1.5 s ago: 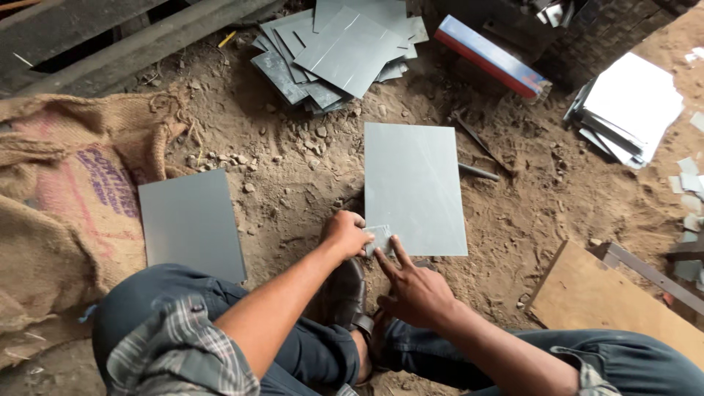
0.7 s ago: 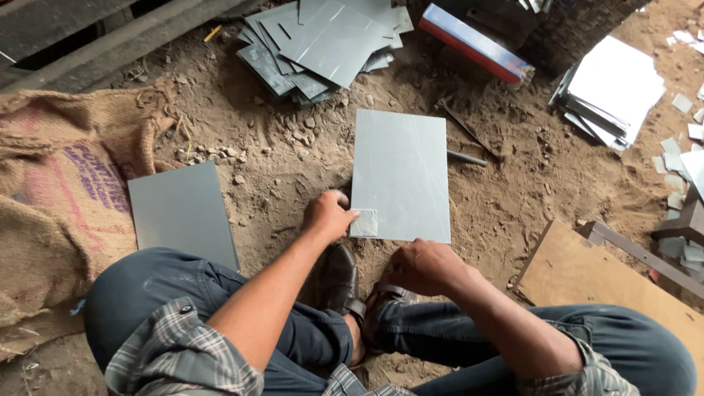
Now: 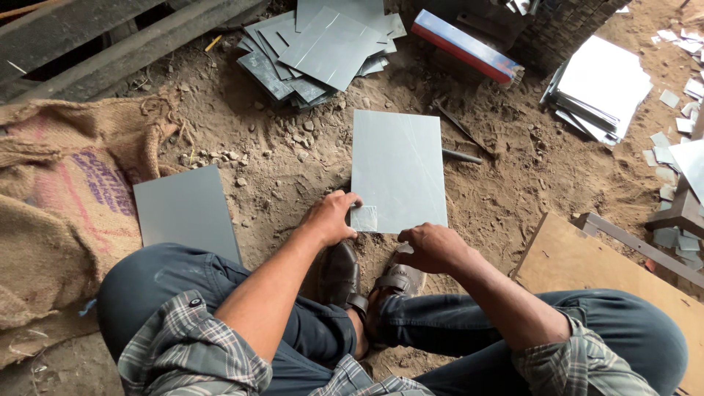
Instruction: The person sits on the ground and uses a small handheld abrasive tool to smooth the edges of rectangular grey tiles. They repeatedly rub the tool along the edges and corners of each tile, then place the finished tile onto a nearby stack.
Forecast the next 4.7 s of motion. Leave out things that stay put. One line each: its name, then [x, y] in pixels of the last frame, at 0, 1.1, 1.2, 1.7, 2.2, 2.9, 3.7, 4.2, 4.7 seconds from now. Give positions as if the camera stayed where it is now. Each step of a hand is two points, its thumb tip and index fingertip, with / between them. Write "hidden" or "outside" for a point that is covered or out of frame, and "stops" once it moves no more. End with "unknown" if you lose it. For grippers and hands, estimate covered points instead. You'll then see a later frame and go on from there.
small black abrasive disc: hidden [418, 239] [417, 232] [394, 217] [372, 211] [395, 205] [405, 238] [409, 238] [425, 230]
left hand: [355, 238]/[358, 205] [364, 215]/[359, 208] [365, 218]/[359, 209] [367, 213]/[364, 214] [366, 211]/[361, 217] [363, 210]/[361, 210] [364, 207]/[359, 209] [363, 232]/[357, 188] [363, 231]/[356, 192]
right hand: [394, 260]/[402, 241] [414, 254]/[408, 243] [413, 242]/[407, 227] [390, 221]/[390, 209] [366, 211]/[366, 197] [377, 220]/[372, 222] [399, 239]/[408, 240] [404, 241]/[413, 240] [421, 233]/[425, 231]

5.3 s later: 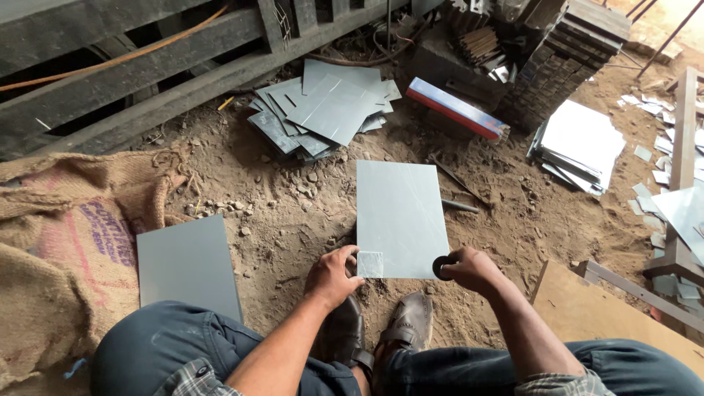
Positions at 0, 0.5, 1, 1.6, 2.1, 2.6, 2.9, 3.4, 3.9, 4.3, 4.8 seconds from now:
small black abrasive disc: [443, 267] [439, 270] [438, 266] [436, 265] [435, 265] [434, 267] [434, 266] [436, 265] [425, 251] [392, 252] [384, 251]
left hand: [361, 281]/[355, 249] [363, 284]/[355, 251] [366, 277]/[356, 262] [367, 276]/[358, 261] [368, 276]/[355, 264] [374, 277]/[353, 270] [371, 276]/[354, 272] [363, 275]/[352, 273] [375, 285]/[354, 240] [364, 253]/[365, 263] [363, 255]/[372, 259]
right hand: [443, 270]/[447, 269] [438, 273]/[442, 269] [435, 270]/[441, 266] [437, 270]/[441, 268] [435, 270]/[441, 268] [432, 271]/[439, 269] [434, 271]/[439, 268] [436, 268]/[443, 267] [425, 254]/[428, 249] [386, 252]/[392, 254] [380, 248]/[386, 256]

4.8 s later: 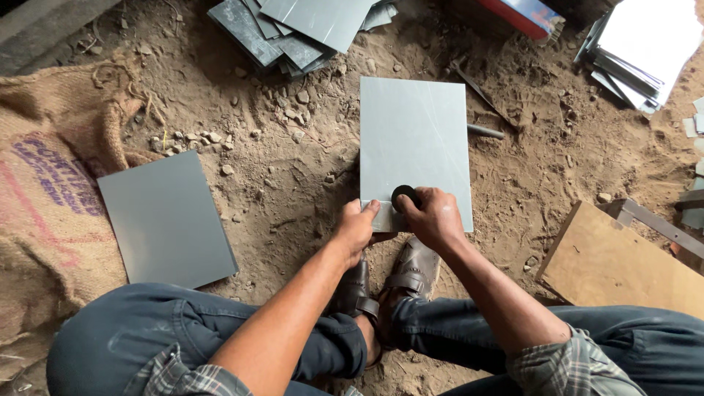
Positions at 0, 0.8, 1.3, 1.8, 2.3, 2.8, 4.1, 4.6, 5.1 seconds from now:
small black abrasive disc: [405, 199] [402, 201] [401, 205] [415, 217] [432, 232] [438, 227] [405, 201] [401, 228] [408, 207]
left hand: [377, 200]/[387, 203] [374, 200]/[386, 203] [373, 199]/[385, 206] [373, 200]/[381, 202] [346, 174]/[361, 193] [355, 177]/[377, 183] [383, 207]/[385, 208] stops
right hand: [400, 197]/[406, 205] [396, 199]/[409, 213] [395, 205]/[411, 219] [392, 284]/[399, 293] [427, 234]/[443, 248] [430, 227]/[444, 243] [402, 197]/[410, 213] [401, 235]/[409, 236] [403, 204]/[413, 219]

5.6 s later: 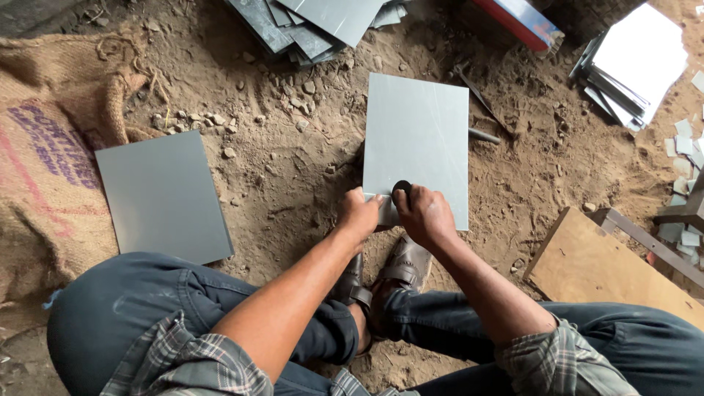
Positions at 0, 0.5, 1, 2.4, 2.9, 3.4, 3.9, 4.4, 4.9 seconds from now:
small black abrasive disc: [403, 194] [397, 223] [403, 190] [396, 221] [403, 191] [391, 190] [370, 188] [369, 190] [375, 188]
left hand: [381, 197]/[381, 199] [380, 198]/[380, 200] [382, 196]/[383, 196] [380, 197]/[380, 199] [383, 197]/[381, 196] [381, 198]/[382, 197] [374, 203]/[373, 192] [377, 204]/[342, 172] [376, 201]/[339, 173]
right hand: [400, 194]/[410, 207] [394, 225]/[400, 238] [399, 186]/[408, 204] [390, 223]/[404, 238] [399, 194]/[407, 193] [391, 192]/[392, 189] [370, 190]/[371, 186] stops

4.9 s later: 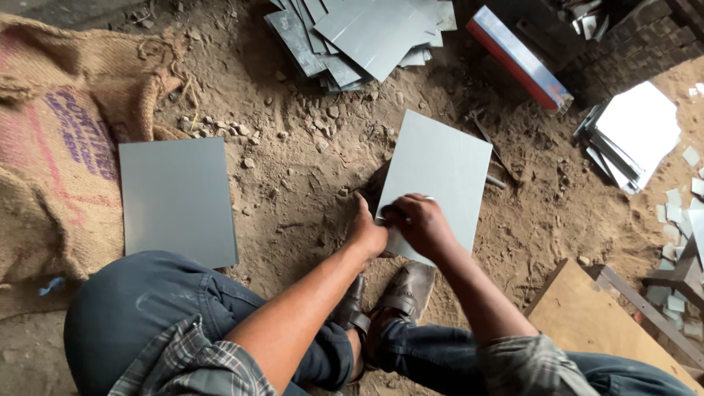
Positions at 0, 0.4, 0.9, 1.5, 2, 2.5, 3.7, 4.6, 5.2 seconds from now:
light grey rectangular metal sheet: [433, 187] [432, 187] [436, 186] [433, 194] [429, 190] [432, 190] [432, 189] [465, 188] [658, 329]
small square metal template: [388, 234] [388, 233] [388, 234] [388, 234] [386, 234] [392, 231] [385, 230] [418, 264] [419, 217]
small black abrasive disc: [391, 213] [396, 215] [387, 211] [398, 219] [414, 222] [411, 225] [409, 276] [503, 241] hidden
left hand: [387, 226]/[353, 193] [384, 227]/[353, 192] [385, 225]/[354, 193] [382, 226]/[354, 195] [386, 222]/[358, 196] [391, 218]/[386, 211] [389, 220]/[386, 214] [427, 277]/[424, 258] [430, 210]/[420, 197]
right hand: [387, 216]/[386, 211] [391, 216]/[390, 211] [385, 215]/[386, 210] [390, 220]/[389, 215] [410, 223]/[414, 221] [407, 227]/[409, 241] [403, 297]/[397, 290] [498, 238]/[489, 237] outside

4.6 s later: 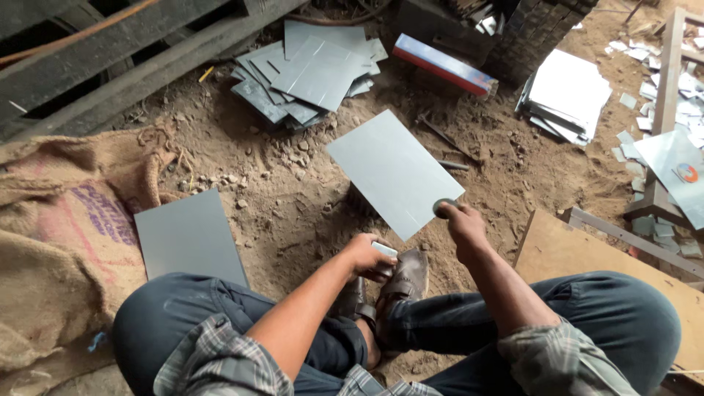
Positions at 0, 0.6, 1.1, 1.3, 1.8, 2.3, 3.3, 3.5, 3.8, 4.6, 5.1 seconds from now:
light grey rectangular metal sheet: [394, 173] [425, 169] [425, 169] [425, 169] [425, 169] [417, 173] [389, 181] [388, 182] [391, 176] stops
small square metal template: [384, 250] [371, 209] [352, 212] [348, 212] [323, 192] [324, 188] [329, 234] [327, 204] [327, 204] [345, 205] [342, 205]
small black abrasive disc: [443, 208] hidden hidden hidden hidden [438, 228] [462, 195] [455, 181] [453, 172] [394, 232] [392, 233]
left hand: [393, 257]/[390, 245] [376, 199]/[368, 193] [358, 202]/[350, 197] [352, 203]/[344, 197] [336, 188]/[318, 178] [332, 184]/[324, 140] [324, 233]/[321, 213] [320, 204]/[320, 200] [321, 207]/[317, 208] [341, 208]/[332, 205] [347, 228]/[328, 181]
right hand: [436, 206]/[434, 209] [467, 268]/[450, 256] [494, 254]/[475, 241] [492, 235]/[472, 223] [443, 223]/[462, 231] [435, 236]/[432, 234] [460, 196]/[462, 186] [453, 186]/[458, 175] [445, 178]/[452, 161] [389, 246]/[384, 227] [389, 247]/[387, 235]

